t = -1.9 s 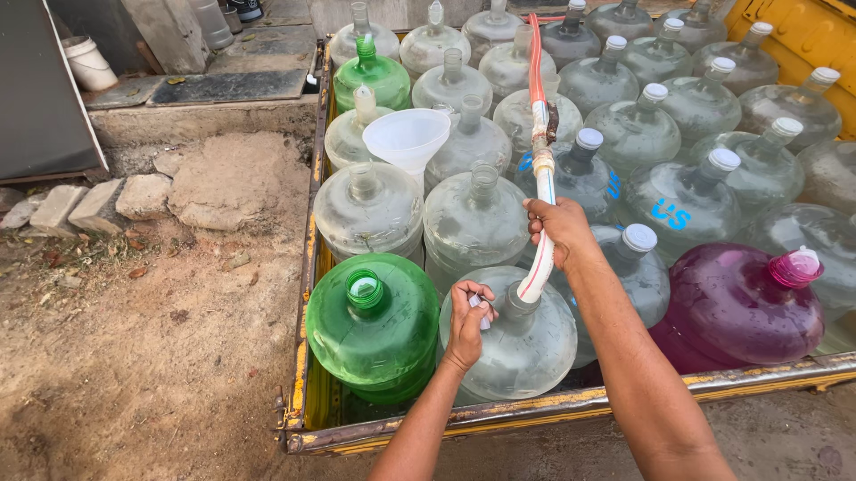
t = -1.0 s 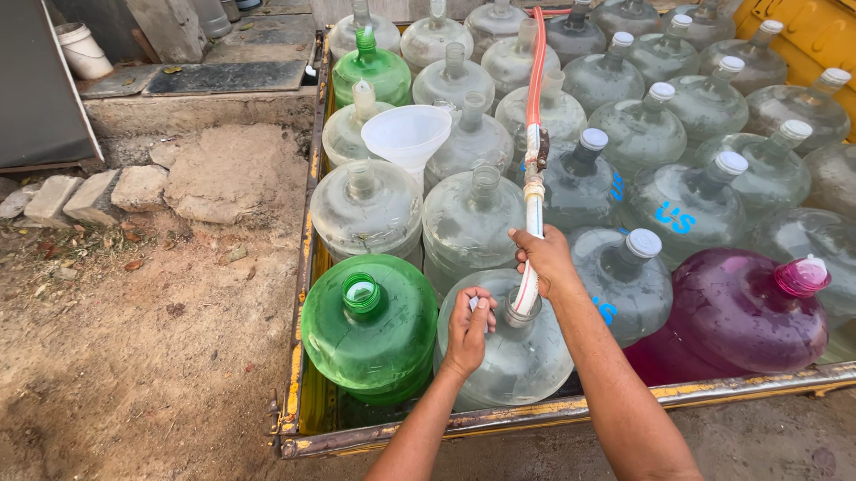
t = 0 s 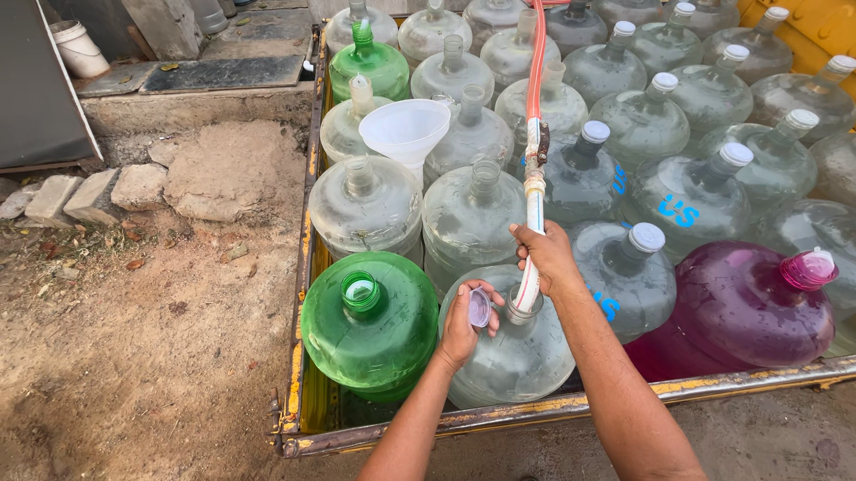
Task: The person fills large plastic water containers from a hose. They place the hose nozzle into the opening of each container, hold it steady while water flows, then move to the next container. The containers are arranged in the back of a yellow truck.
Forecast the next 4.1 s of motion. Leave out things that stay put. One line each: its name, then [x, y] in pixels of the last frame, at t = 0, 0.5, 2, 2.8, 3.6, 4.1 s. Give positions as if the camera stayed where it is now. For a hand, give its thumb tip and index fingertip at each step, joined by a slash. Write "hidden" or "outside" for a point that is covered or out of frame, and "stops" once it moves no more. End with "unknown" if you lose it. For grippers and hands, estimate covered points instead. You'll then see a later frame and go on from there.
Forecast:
white plastic jug cap: [479, 307] [479, 299] [529, 397] [533, 394] [521, 384] [494, 352]
left hand: [460, 286]/[489, 291] [496, 291]/[497, 294] [530, 400]/[540, 369] [522, 404]/[538, 365] [528, 389]/[521, 362] [508, 354]/[493, 327]

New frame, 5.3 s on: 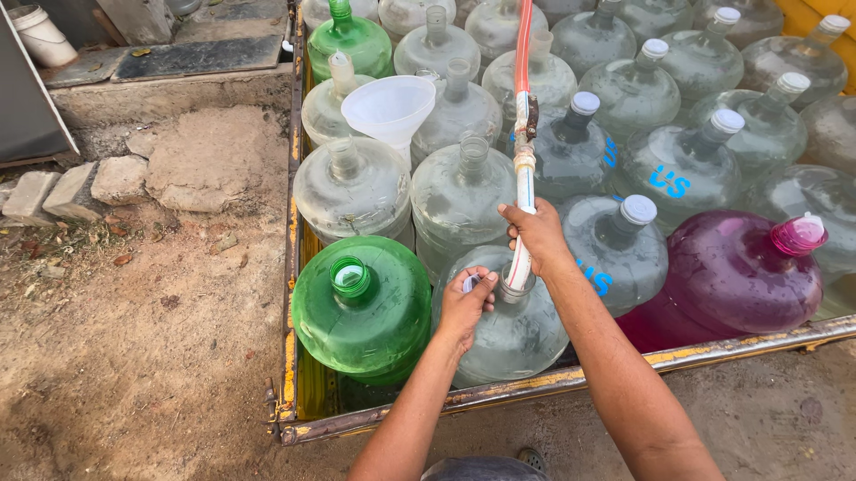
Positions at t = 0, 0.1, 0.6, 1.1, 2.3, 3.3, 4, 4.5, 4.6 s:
orange hose with white nozzle and valve: [524, 162] [524, 161] [527, 160] [534, 141] [487, 76] stops
white plastic jug cap: [468, 283] [463, 282] [465, 287] [493, 289] hidden hidden hidden hidden hidden
left hand: [492, 276]/[489, 274] [483, 273]/[483, 274] [480, 281]/[480, 280] [505, 288]/[499, 276] [542, 318]/[537, 297] [497, 155]/[499, 140] [496, 167]/[493, 167] stops
right hand: [500, 207]/[512, 206] [500, 208]/[513, 206] [504, 210]/[517, 208] [517, 195]/[528, 192] [463, 119]/[477, 119] [477, 104]/[479, 112] [470, 117]/[480, 120] stops

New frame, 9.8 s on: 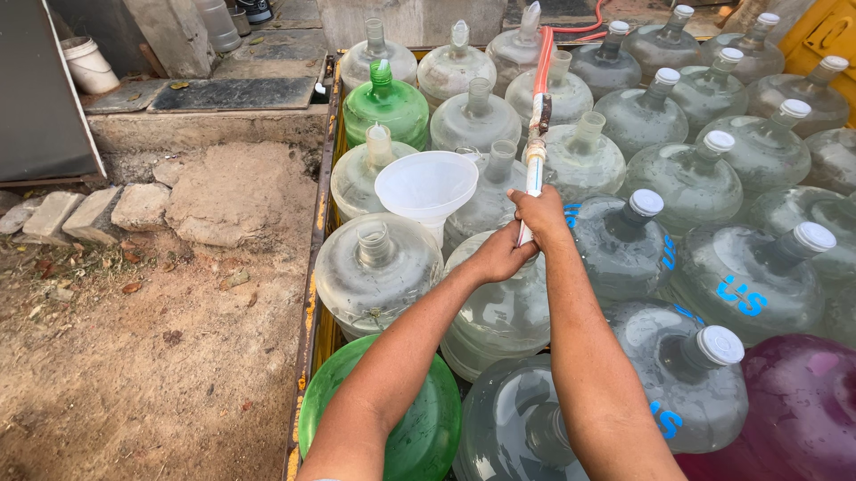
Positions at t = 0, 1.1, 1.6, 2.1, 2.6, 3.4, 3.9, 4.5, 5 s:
left hand: [541, 244]/[533, 235] [542, 243]/[534, 233] [540, 244]/[533, 234] [540, 244]/[534, 234] [539, 245]/[533, 234] [541, 244]/[533, 233] [538, 246]/[533, 237] [527, 260]/[520, 242] [379, 154]/[382, 128]

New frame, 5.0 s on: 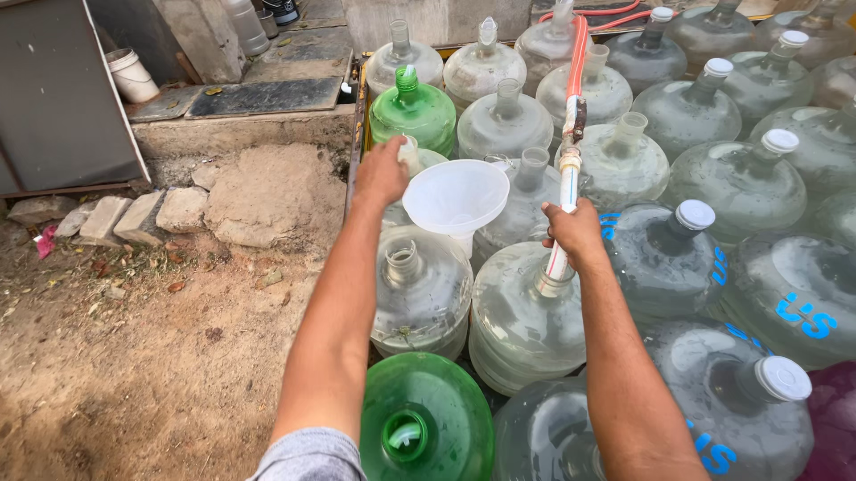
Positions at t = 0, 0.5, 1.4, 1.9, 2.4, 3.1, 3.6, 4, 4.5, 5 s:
translucent plastic jug cap: [407, 146] [409, 140] [538, 207] [561, 219] [559, 220] [526, 211] [499, 194] [404, 127] [404, 141] [406, 144]
left hand: [406, 162]/[409, 136] [406, 142]/[415, 134] [527, 185]/[538, 191] [555, 198]/[559, 199] [550, 196]/[558, 201] [545, 199]/[534, 208] [515, 182]/[499, 180] [425, 117]/[406, 93] [424, 134]/[406, 121] [425, 357]/[434, 329]
right hand: [545, 206]/[559, 207] [551, 211]/[565, 214] [546, 187]/[552, 195] [546, 192]/[551, 198] [551, 191]/[550, 201] [555, 193]/[563, 200] [555, 194]/[565, 201] [555, 199]/[563, 207] [554, 205]/[564, 212] [566, 196]/[573, 204]

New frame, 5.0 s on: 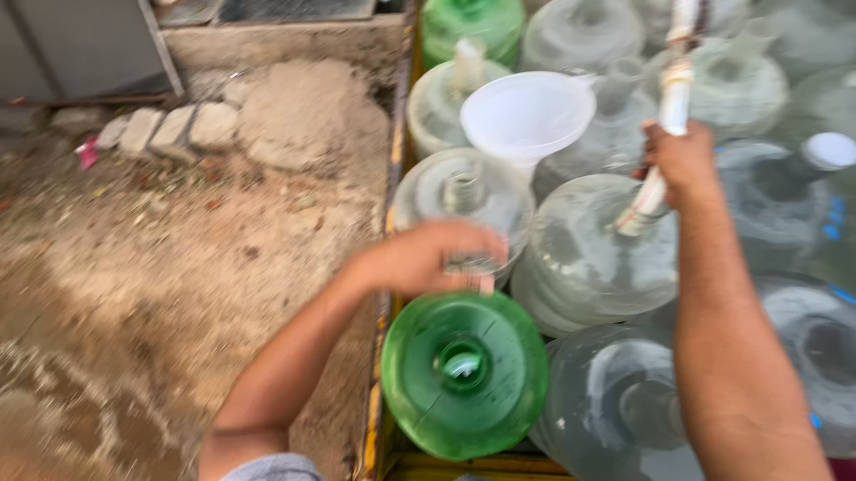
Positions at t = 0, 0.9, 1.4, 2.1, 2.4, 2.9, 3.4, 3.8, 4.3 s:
white plastic jug cap: [463, 365] [466, 356] [491, 330] [661, 202] [661, 186] [622, 180] stops
left hand: [481, 289]/[491, 261] [475, 374]/[468, 355] [475, 307]/[466, 320] [690, 202]/[652, 207] [682, 189]/[665, 163] [643, 179]/[626, 172] [641, 186]/[629, 174] [642, 185]/[627, 179] [645, 182]/[632, 173]
right hand: [646, 125]/[652, 135] [649, 115]/[654, 126] [641, 118]/[647, 128] [621, 110]/[628, 125] [636, 109]/[635, 131] [639, 118]/[633, 128] [626, 122]/[629, 133] stops

